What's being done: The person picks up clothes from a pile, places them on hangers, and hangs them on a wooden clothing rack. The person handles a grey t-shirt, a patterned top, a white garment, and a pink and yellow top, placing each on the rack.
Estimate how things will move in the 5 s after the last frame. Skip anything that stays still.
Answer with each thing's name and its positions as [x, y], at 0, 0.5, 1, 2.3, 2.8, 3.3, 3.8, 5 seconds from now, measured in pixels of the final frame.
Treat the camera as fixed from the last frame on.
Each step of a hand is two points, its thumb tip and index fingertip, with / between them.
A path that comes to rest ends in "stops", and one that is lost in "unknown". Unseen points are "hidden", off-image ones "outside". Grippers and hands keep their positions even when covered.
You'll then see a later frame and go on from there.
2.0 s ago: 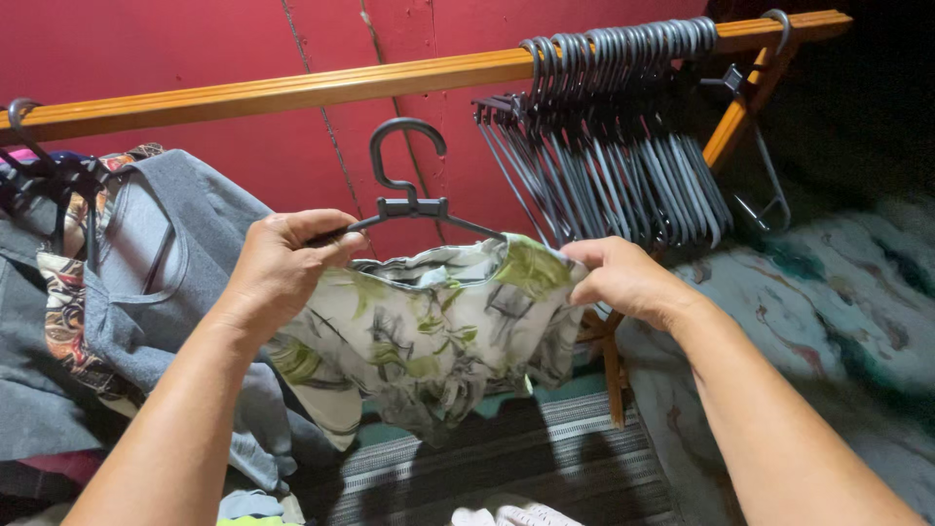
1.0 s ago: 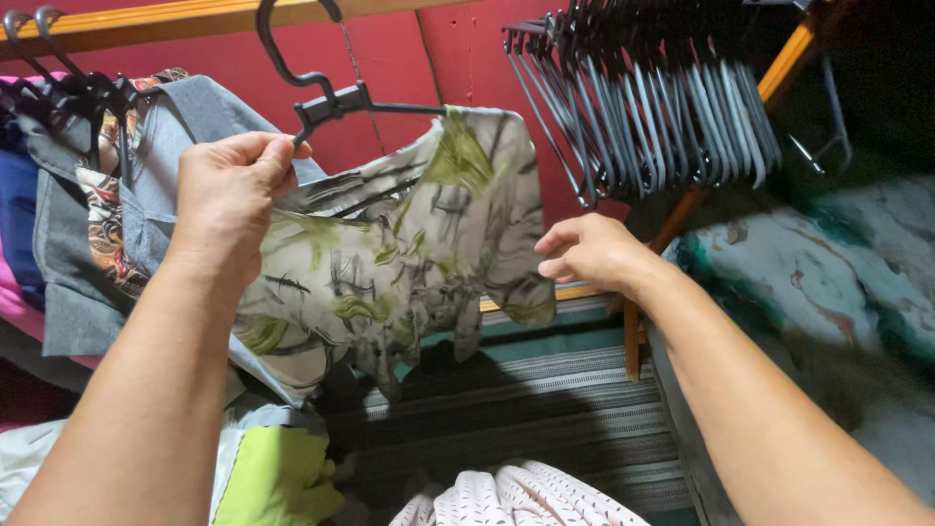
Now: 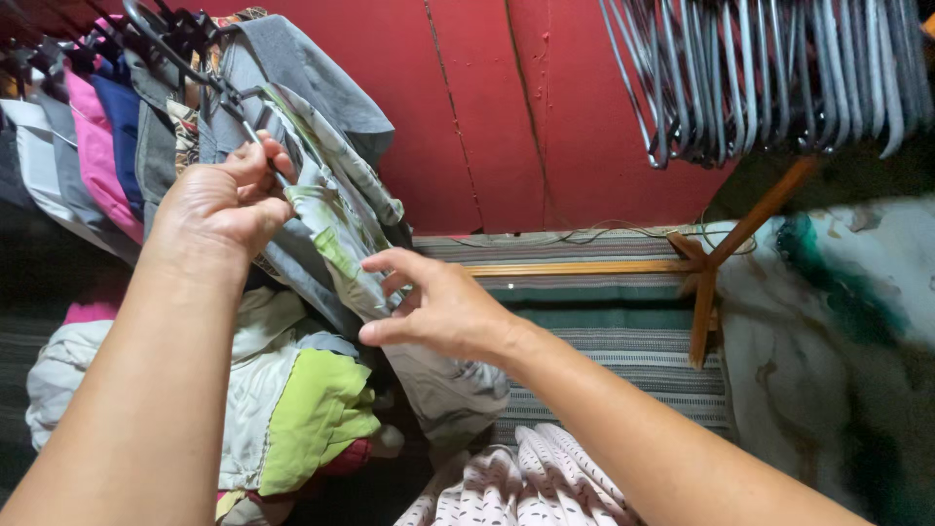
green and grey patterned top: [358, 256] [319, 221] [350, 245] [466, 156] [438, 175] [364, 193] [352, 191] [324, 214]
black plastic hanger: [231, 99] [211, 66] [318, 47] outside outside outside outside [300, 27]
left hand: [253, 147]/[258, 141] [210, 120]/[221, 108] [296, 64]/[298, 57] [372, 259]/[378, 259] [362, 255]/[371, 256] [348, 252]/[356, 249] [339, 216]/[352, 220] [291, 156]/[304, 155]
right hand: [367, 341]/[368, 270] [338, 362]/[328, 312] [292, 193]/[329, 168] [526, 23]/[528, 20] [449, 52]/[449, 48] [365, 81]/[369, 86] [324, 79]/[339, 84] [261, 144]/[280, 148]

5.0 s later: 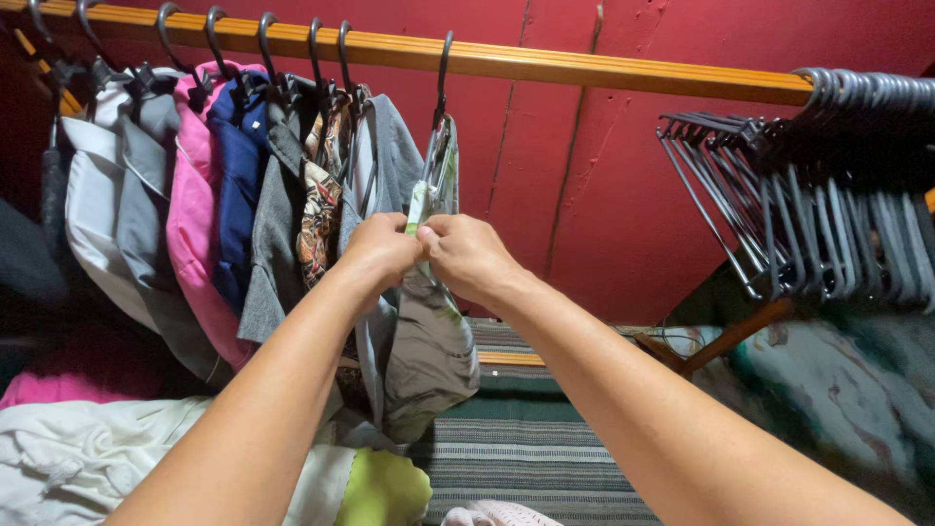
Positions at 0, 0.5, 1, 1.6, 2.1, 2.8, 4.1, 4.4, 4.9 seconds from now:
green and grey patterned top: [431, 300] [415, 278] [394, 278] [395, 271] [437, 278] [405, 267] stops
black plastic hanger: [440, 120] [389, 107] [374, 113] [386, 116] stops
cream white top: [110, 460] [110, 460] [110, 460] [110, 460] [110, 460] [110, 460] [198, 505] [197, 500] [191, 513]
left hand: [425, 241]/[422, 239] [395, 201]/[385, 214] [369, 221]/[360, 232] [394, 376]/[365, 373] [532, 478]/[518, 465] outside [145, 490]/[105, 478] [145, 480]/[101, 472] [169, 449]/[172, 463]
right hand: [416, 230]/[417, 233] [462, 242]/[463, 254] [453, 261]/[457, 281] [459, 320]/[461, 324] [483, 424]/[491, 411] outside [323, 462]/[328, 461] [336, 463]/[341, 462] [355, 453]/[360, 454]

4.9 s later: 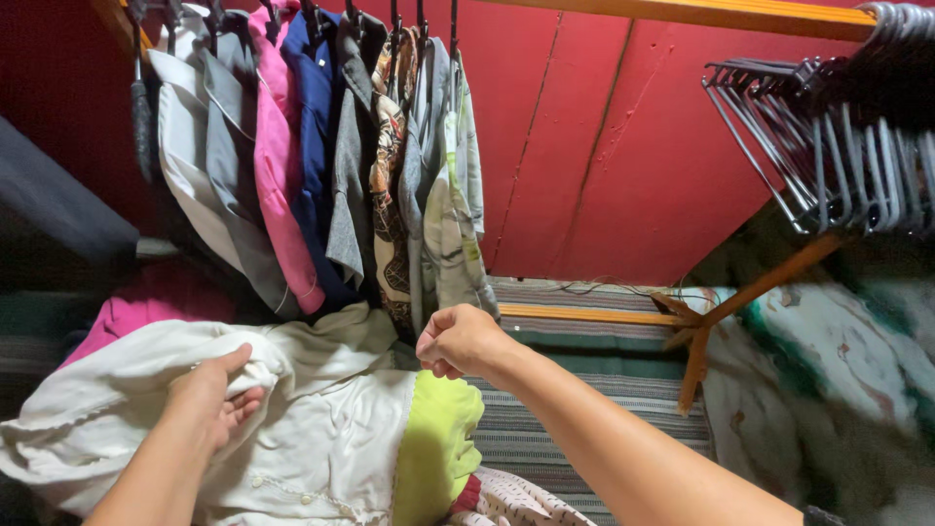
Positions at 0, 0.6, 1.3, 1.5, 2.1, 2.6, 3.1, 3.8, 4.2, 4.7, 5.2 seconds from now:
cream white top: [248, 424] [407, 386] [628, 358] [662, 361] [688, 373] [700, 358] [678, 360] [648, 321] [666, 303] [681, 274] [653, 290]
left hand: [246, 349]/[247, 363] [529, 272]/[530, 294] [878, 275]/[874, 263] [831, 274]/[834, 276] [741, 353]/[722, 335] [707, 371]/[701, 374] [758, 289]/[752, 291] [677, 294]/[679, 281] [636, 251]/[640, 245] [611, 209]/[613, 201] [642, 172]/[658, 161]
right hand: [422, 351]/[426, 353] [500, 348]/[484, 266] [909, 287]/[851, 259] outside/[909, 264] [908, 285]/[883, 284] outside/[909, 250] [807, 253]/[782, 254] [841, 212]/[827, 222] [907, 209]/[888, 212] outside [885, 251]/[880, 247]

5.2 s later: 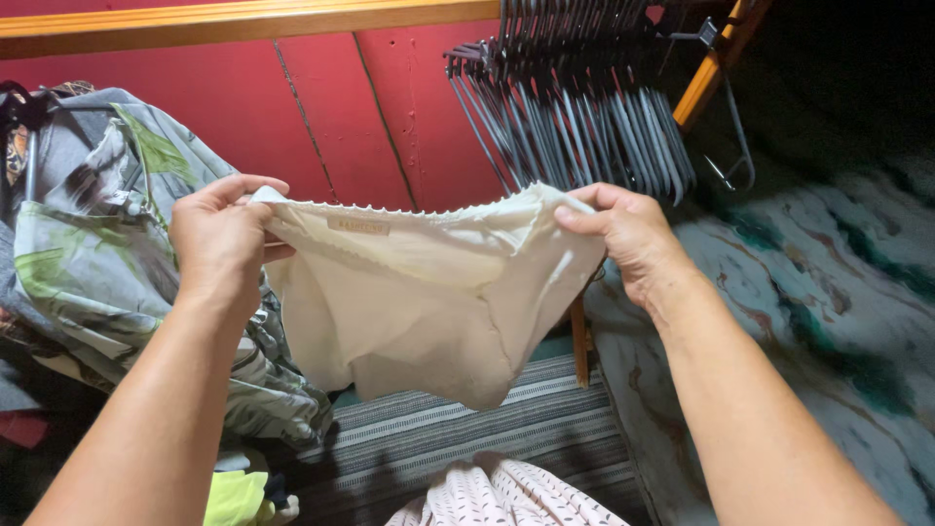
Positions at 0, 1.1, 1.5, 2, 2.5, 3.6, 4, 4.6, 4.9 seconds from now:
cream white top: [431, 292] [396, 284] [362, 281] [419, 344] [417, 341] [363, 345] [353, 323] [358, 324] [404, 326]
black plastic hanger: hidden hidden hidden hidden hidden [490, 108] [438, 90] [379, 170] [403, 196]
left hand: [273, 205]/[288, 187] [262, 193]/[282, 167] [231, 193]/[250, 163] [426, 276]/[435, 233] [442, 265]/[431, 260] [356, 244]/[346, 244] [336, 242]/[336, 253] [335, 220]/[338, 212] [420, 237]/[420, 233]
right hand: [560, 216]/[559, 211] [507, 232]/[510, 229] [489, 256]/[481, 243] [435, 263]/[438, 250] [460, 261]/[452, 246] [490, 208]/[512, 189] [474, 193]/[481, 181] [460, 262]/[465, 255] [429, 282]/[437, 264]

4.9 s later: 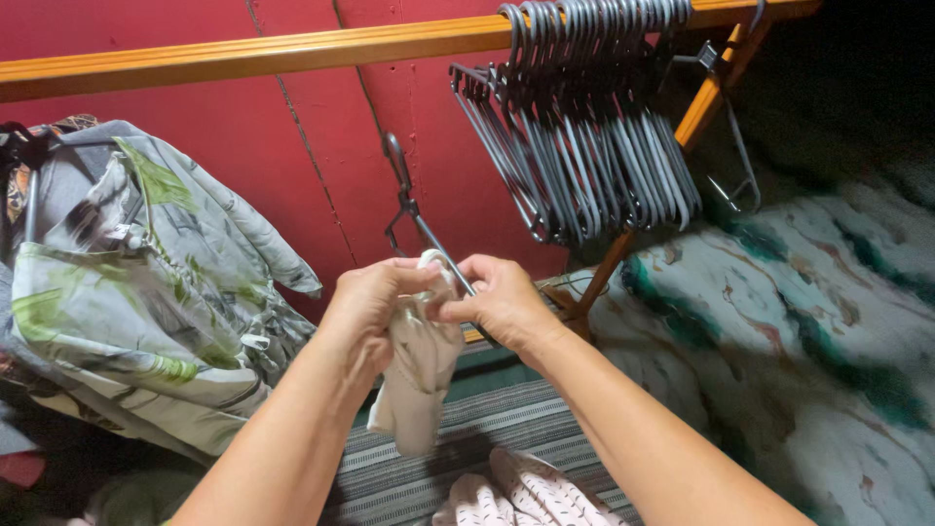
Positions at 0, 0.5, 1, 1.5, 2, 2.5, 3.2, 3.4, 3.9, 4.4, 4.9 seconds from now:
cream white top: [419, 358] [434, 379] [410, 380] [380, 367] [303, 360] [318, 347] [349, 349] [376, 339] [413, 345] [395, 331] [411, 345]
black plastic hanger: [413, 226] [384, 244] [405, 225] [378, 231] [390, 244] [401, 243] [365, 265] [392, 266] [455, 273] [476, 256] [465, 240]
left hand: [433, 269]/[431, 263] [437, 299]/[433, 297] [433, 318]/[427, 298] [333, 275]/[324, 274] [249, 257]/[239, 264] [257, 247]/[242, 249] [347, 241]/[339, 244] [380, 232]/[373, 241] [436, 258]/[428, 232] [381, 329]/[373, 290] [301, 325]/[320, 299]
right hand: [442, 312]/[449, 292] [444, 312]/[456, 316] [453, 294]/[466, 295] [455, 281]/[457, 287] [484, 272]/[472, 284] [498, 270]/[487, 284] [471, 298]/[469, 306] [462, 296]/[461, 316] [478, 279]/[458, 285] [453, 278]/[460, 267] [435, 250]/[443, 241]

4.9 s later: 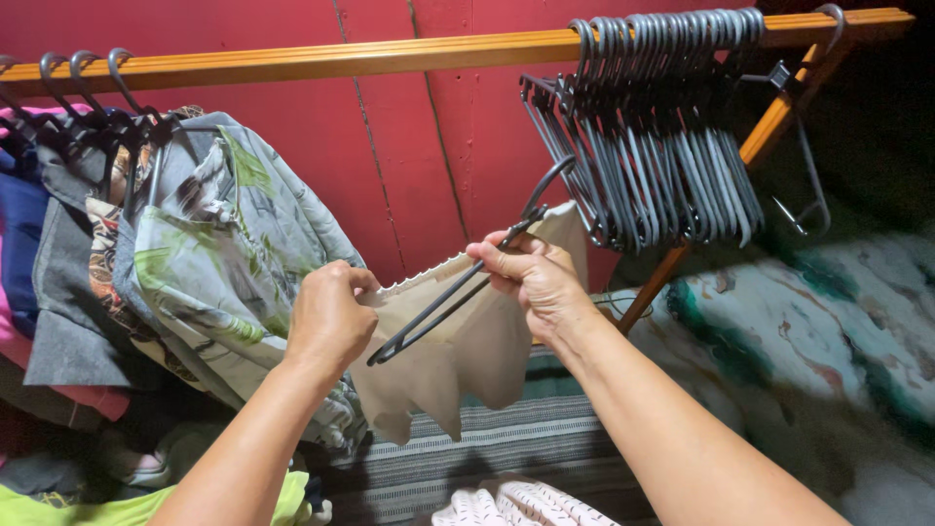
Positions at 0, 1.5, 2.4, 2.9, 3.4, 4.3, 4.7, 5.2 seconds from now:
cream white top: [453, 336] [451, 337] [471, 332] [465, 332] [456, 333] [462, 329] [446, 321] [424, 332]
black plastic hanger: [514, 241] [539, 238] [533, 245] [534, 241] [522, 245] [518, 241] [517, 230] [441, 232]
left hand: [354, 306]/[373, 285] [352, 293]/[356, 279] [422, 270]/[423, 255] [405, 280]/[407, 270] [401, 279]/[403, 282] [367, 306]/[379, 274] [334, 323]/[324, 312] [377, 280]/[376, 275]
right hand: [485, 247]/[493, 240] [504, 227]/[500, 228] [490, 236]/[487, 235] [496, 232]/[489, 229] [480, 238]/[475, 235] [476, 233]/[471, 230] [477, 214]/[469, 213] [399, 254]/[398, 254]

